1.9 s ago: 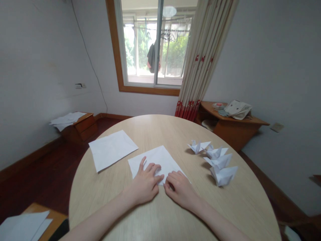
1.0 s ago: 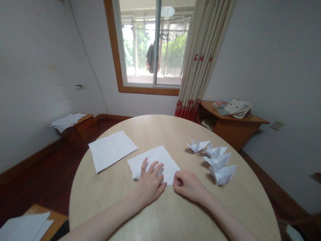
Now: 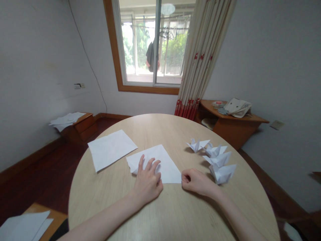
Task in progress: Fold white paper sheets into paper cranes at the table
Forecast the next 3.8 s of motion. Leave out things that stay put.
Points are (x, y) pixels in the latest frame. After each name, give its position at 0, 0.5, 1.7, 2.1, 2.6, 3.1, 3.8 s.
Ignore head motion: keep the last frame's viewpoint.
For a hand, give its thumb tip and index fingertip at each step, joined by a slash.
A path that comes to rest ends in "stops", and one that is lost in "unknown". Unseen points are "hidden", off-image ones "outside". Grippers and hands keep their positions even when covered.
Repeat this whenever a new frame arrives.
left hand: (161, 179)/(160, 179) (161, 178)/(160, 179) (156, 173)/(160, 171) (158, 172)/(162, 162) (159, 171)/(157, 171) (158, 171)/(155, 175) (150, 172)/(149, 171)
right hand: (187, 184)/(187, 186) (190, 185)/(191, 186) (174, 174)/(166, 168) (171, 176)/(164, 168) stops

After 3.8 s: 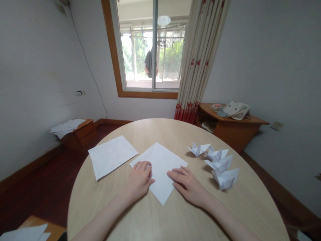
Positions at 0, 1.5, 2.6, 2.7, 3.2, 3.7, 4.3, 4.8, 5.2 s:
white origami paper square: (159, 168) (164, 168) (166, 167) (166, 167) (165, 168) (163, 171) (161, 173) (159, 174) (159, 175)
left hand: (152, 179)/(151, 177) (165, 196)/(160, 190) (160, 182)/(160, 182) (160, 182)/(159, 182) (161, 183)/(159, 185) (163, 193)/(166, 184) (166, 203)/(169, 184) (167, 203)/(170, 187) (166, 205)/(171, 183)
right hand: (174, 183)/(166, 174) (172, 186)/(168, 185) (180, 170)/(186, 178) (182, 168)/(185, 173) (177, 173)/(178, 161) (176, 173)/(178, 158) (175, 177)/(174, 159) stops

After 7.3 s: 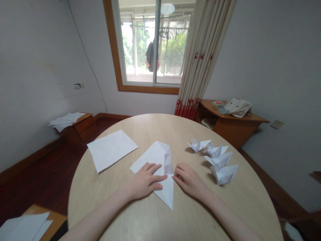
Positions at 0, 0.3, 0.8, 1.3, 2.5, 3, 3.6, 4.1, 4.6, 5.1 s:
left hand: (162, 187)/(168, 178) (161, 187)/(167, 178) (161, 186)/(168, 178) (162, 185)/(167, 178) (163, 186)/(164, 179) (164, 187)/(161, 172) (164, 187)/(165, 179) (172, 209)/(170, 183) (168, 190)/(167, 185) (160, 173)/(161, 176)
right hand: (174, 176)/(176, 179) (173, 180)/(177, 184) (176, 189)/(178, 194) (177, 201)/(179, 202) (169, 188)/(174, 194) (172, 176)/(167, 173) (171, 177)/(164, 169) (173, 177)/(169, 178) (173, 174)/(173, 179) (173, 172)/(173, 177)

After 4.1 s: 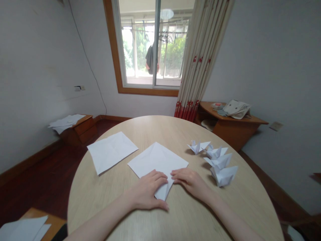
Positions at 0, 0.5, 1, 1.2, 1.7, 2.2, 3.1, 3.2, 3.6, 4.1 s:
left hand: (172, 211)/(170, 185) (168, 192)/(167, 186) (160, 175)/(162, 178) (156, 170)/(158, 173) (152, 167)/(153, 164) (160, 180)/(162, 185) (164, 184)/(163, 184) (164, 185)/(164, 184) (163, 185)/(165, 185) (160, 187)/(164, 185)
right hand: (173, 179)/(170, 180) (173, 176)/(173, 181) (173, 174)/(173, 178) (173, 174)/(173, 179) (173, 176)/(174, 182) (171, 180)/(172, 183) (171, 177)/(172, 182) (171, 177)/(172, 183) (171, 179)/(172, 180) (167, 186)/(170, 192)

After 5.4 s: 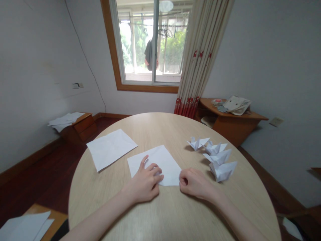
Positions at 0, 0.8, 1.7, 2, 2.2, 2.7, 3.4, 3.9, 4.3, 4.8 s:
left hand: (158, 184)/(164, 181) (166, 181)/(163, 182) (163, 179)/(163, 178) (160, 175)/(162, 175) (157, 173)/(161, 172) (155, 169)/(160, 166) (159, 170)/(156, 170) (156, 169)/(155, 172) (154, 175)/(153, 175) (159, 179)/(157, 163)
right hand: (185, 183)/(185, 188) (192, 184)/(192, 189) (180, 174)/(180, 177) (179, 177)/(174, 174) (176, 178)/(169, 171) (171, 179)/(165, 168) (171, 179)/(165, 168) unknown

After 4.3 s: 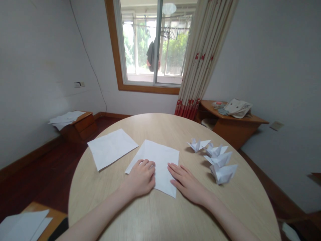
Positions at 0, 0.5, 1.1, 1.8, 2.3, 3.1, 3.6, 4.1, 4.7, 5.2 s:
white origami paper square: (157, 165) (157, 166) (157, 165) (158, 163) (161, 164) (164, 164) (164, 162) stops
left hand: (155, 176)/(153, 176) (159, 180)/(157, 163) (159, 180)/(158, 163) (154, 173)/(155, 161) (151, 168)/(153, 160) (164, 197)/(159, 182) (161, 184)/(158, 186) (155, 180)/(156, 183) (159, 179)/(159, 181) (159, 178)/(160, 173)
right hand: (171, 180)/(165, 168) (171, 181)/(165, 169) (171, 177)/(166, 166) (173, 179)/(167, 167) (172, 186)/(166, 179) (171, 185)/(164, 177) (172, 191)/(166, 175) (181, 175)/(174, 174) (182, 165)/(182, 152) (180, 173)/(169, 171)

